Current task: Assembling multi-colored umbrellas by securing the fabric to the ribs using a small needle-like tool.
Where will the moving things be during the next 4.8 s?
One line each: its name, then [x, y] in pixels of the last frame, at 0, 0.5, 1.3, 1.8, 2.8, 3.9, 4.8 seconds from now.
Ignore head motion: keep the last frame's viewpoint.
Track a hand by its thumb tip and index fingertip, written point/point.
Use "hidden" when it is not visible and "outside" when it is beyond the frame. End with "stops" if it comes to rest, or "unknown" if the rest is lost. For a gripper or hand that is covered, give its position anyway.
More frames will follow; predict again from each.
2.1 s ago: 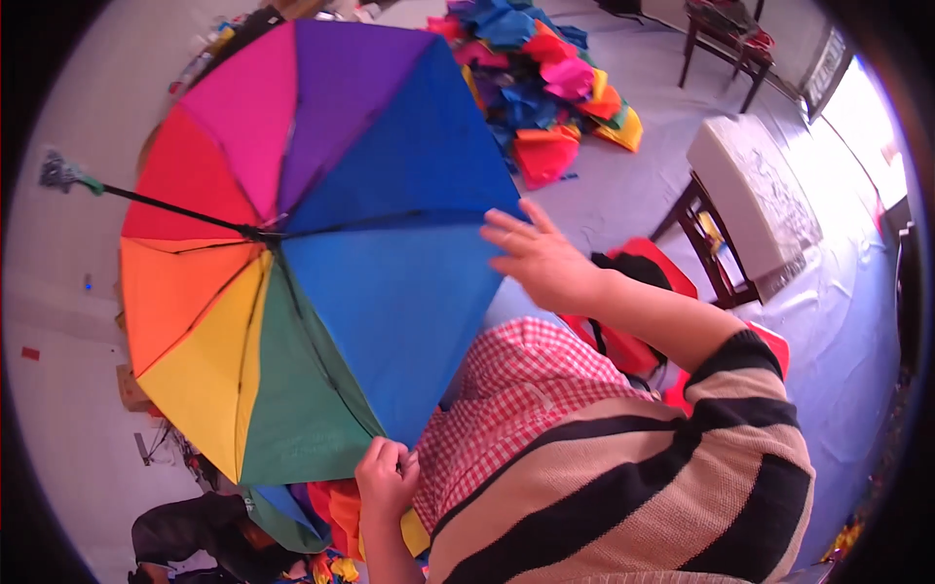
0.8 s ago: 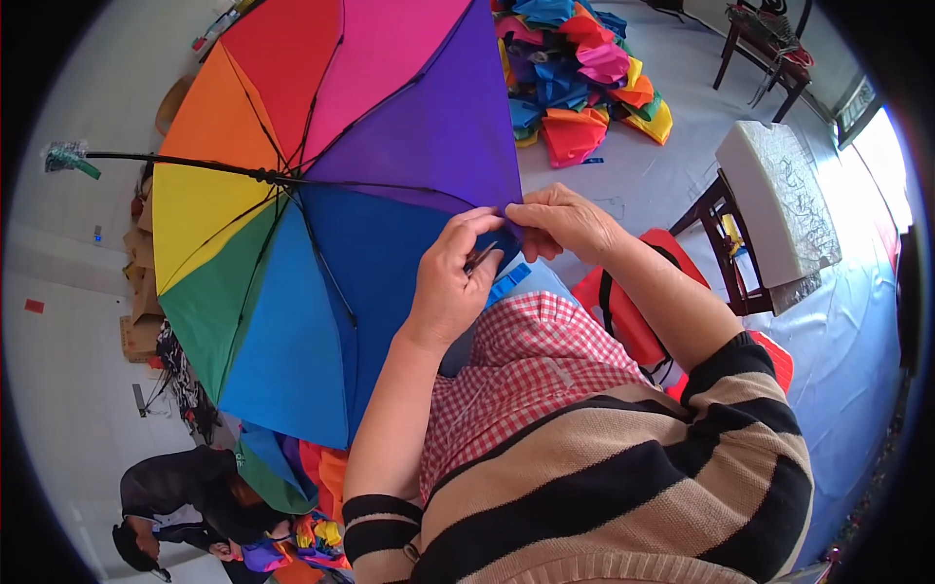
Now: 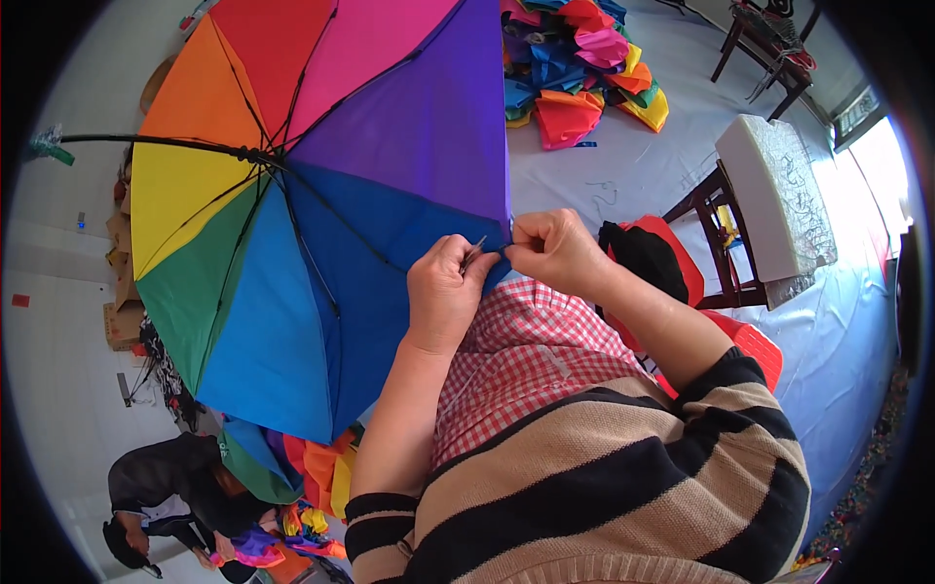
open rainbow umbrella: [299, 175] [295, 168] [296, 156] [296, 155] [298, 151] [318, 179] [333, 174]
small metal thread snips: [472, 254] [461, 293] [341, 404] [290, 337] [363, 379] [407, 340] [407, 343]
left hand: [490, 253]/[469, 259] [494, 284]/[469, 287] [365, 399]/[345, 412] [308, 334]/[290, 324] [372, 383]/[367, 375] [407, 338]/[391, 312] [413, 340]/[396, 320]
right hand: [508, 252]/[532, 256] [499, 283]/[519, 294] [562, 47]/[568, 53] [580, 50]/[577, 64] [592, 44]/[595, 46] [711, 280]/[707, 284] [811, 269]/[812, 270]

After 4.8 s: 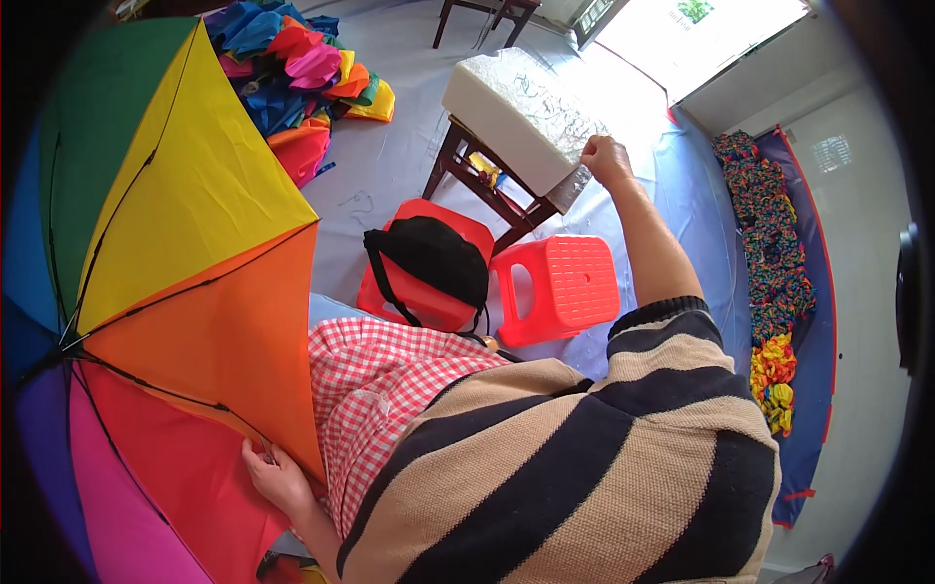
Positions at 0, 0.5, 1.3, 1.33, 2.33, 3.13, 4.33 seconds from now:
open rainbow umbrella: [117, 336] [109, 382] [106, 373] [106, 372] [134, 400] [97, 387] [101, 391]
small metal thread snips: [269, 454] [269, 448] [169, 408] [168, 409] [217, 429] [156, 434] [146, 449]
needle with orange thread: hidden hidden [200, 378] [200, 378] hidden [134, 383] [149, 413]
left hand: [271, 448]/[246, 440] [269, 434]/[251, 432] [174, 400]/[172, 407] [174, 402]/[172, 408] [219, 423]/[219, 433] [161, 409]/[159, 414] [151, 424]/[149, 428]
right hand: [583, 157]/[585, 157] [368, 191]/[377, 186] [205, 361]/[203, 359] [206, 362]/[203, 359] [199, 377]/[197, 372] [144, 369]/[140, 367] [145, 387]/[142, 388]

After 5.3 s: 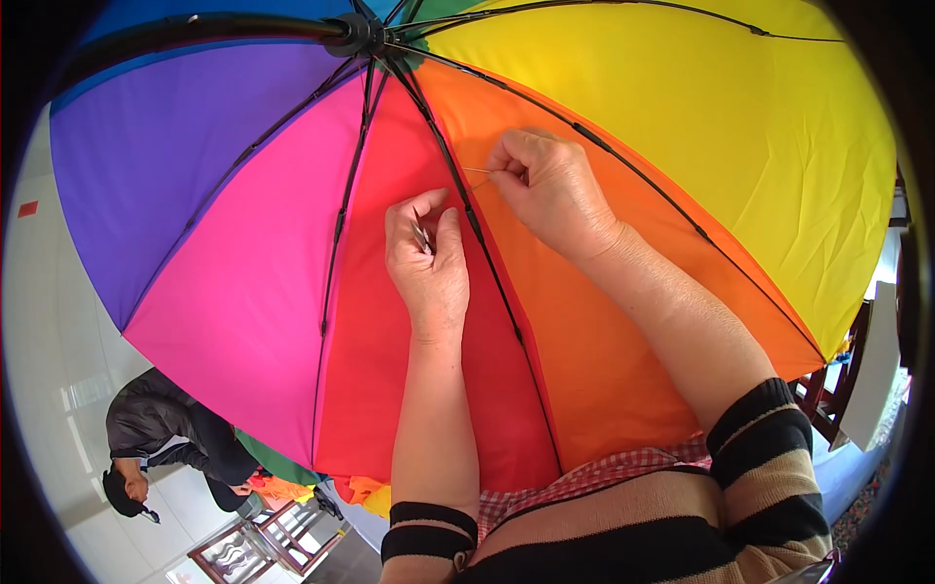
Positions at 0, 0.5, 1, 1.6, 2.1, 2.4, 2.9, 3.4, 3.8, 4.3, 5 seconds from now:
small metal thread snips: [422, 237] [422, 236] [422, 234] [394, 232] [416, 228] [426, 228] [431, 228] [428, 227] [428, 233] [442, 238] [462, 200]
needle with orange thread: [478, 171] [487, 185] [479, 190] [443, 203] [459, 198] [475, 194] [474, 196] [472, 195] [499, 175] [499, 165] [490, 155]
left hand: [451, 215]/[440, 201] [446, 214]/[438, 199] [447, 214]/[437, 198] [430, 215]/[426, 213] [448, 207]/[445, 209] [462, 206]/[458, 209] [460, 207]/[459, 207] [457, 205]/[455, 203] [460, 214]/[437, 199] [483, 220]/[437, 208] [449, 220]/[438, 194]
right hand: [504, 170]/[508, 167] [514, 186]/[518, 183] [506, 183]/[502, 181] [489, 193]/[491, 186] [503, 195]/[501, 182] [505, 172]/[499, 156] [500, 170]/[498, 161] [500, 191]/[498, 187] [512, 168]/[516, 166] [513, 161]/[521, 169] [508, 154]/[515, 162]

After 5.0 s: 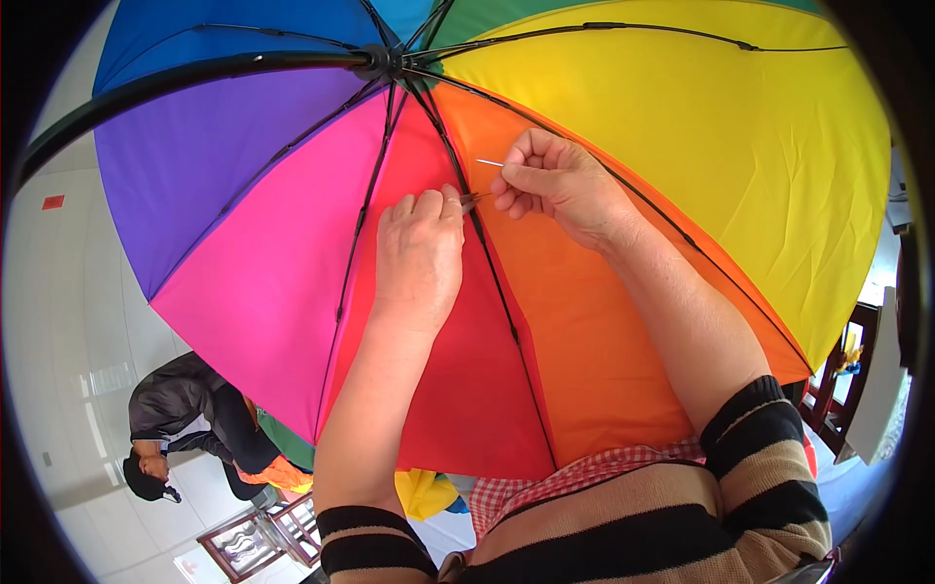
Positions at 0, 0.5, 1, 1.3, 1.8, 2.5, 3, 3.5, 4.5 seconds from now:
small metal thread snips: [466, 203] [462, 390] [461, 399] [470, 398] [467, 398] [468, 400] [469, 405] [471, 406] [462, 408]
needle with orange thread: [489, 164] [487, 270] hidden hidden hidden hidden hidden hidden hidden
left hand: [453, 219]/[445, 197] [475, 382]/[456, 359] [472, 393]/[468, 379] [479, 394]/[473, 380] [473, 398]/[468, 385] stops
right hand: [505, 163]/[512, 170] [513, 341]/[512, 334] unknown

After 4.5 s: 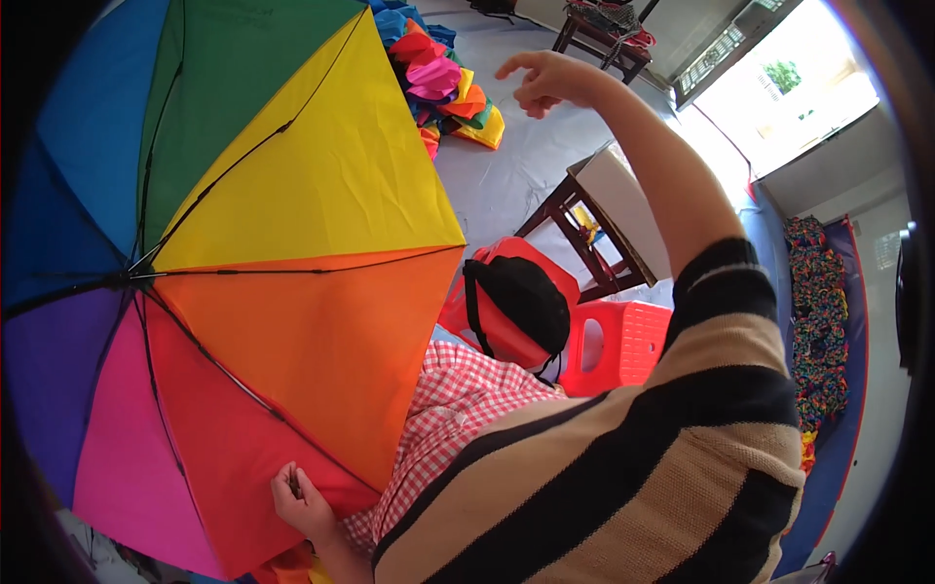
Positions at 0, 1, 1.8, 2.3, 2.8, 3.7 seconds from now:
small metal thread snips: [295, 483] [215, 398] [220, 517] [253, 582] [267, 576] [278, 520]
needle with green thread: hidden [256, 378] [226, 513] [265, 556] [287, 554] [270, 507]
left hand: [295, 472]/[290, 464] [236, 383]/[254, 371] [228, 501]/[237, 499] [262, 564]/[268, 564] [271, 560]/[283, 561] [280, 501]/[284, 501]
right hand: [530, 100]/[515, 89] [291, 362]/[292, 348] [389, 49]/[340, 37] [455, 40]/[433, 38] unknown

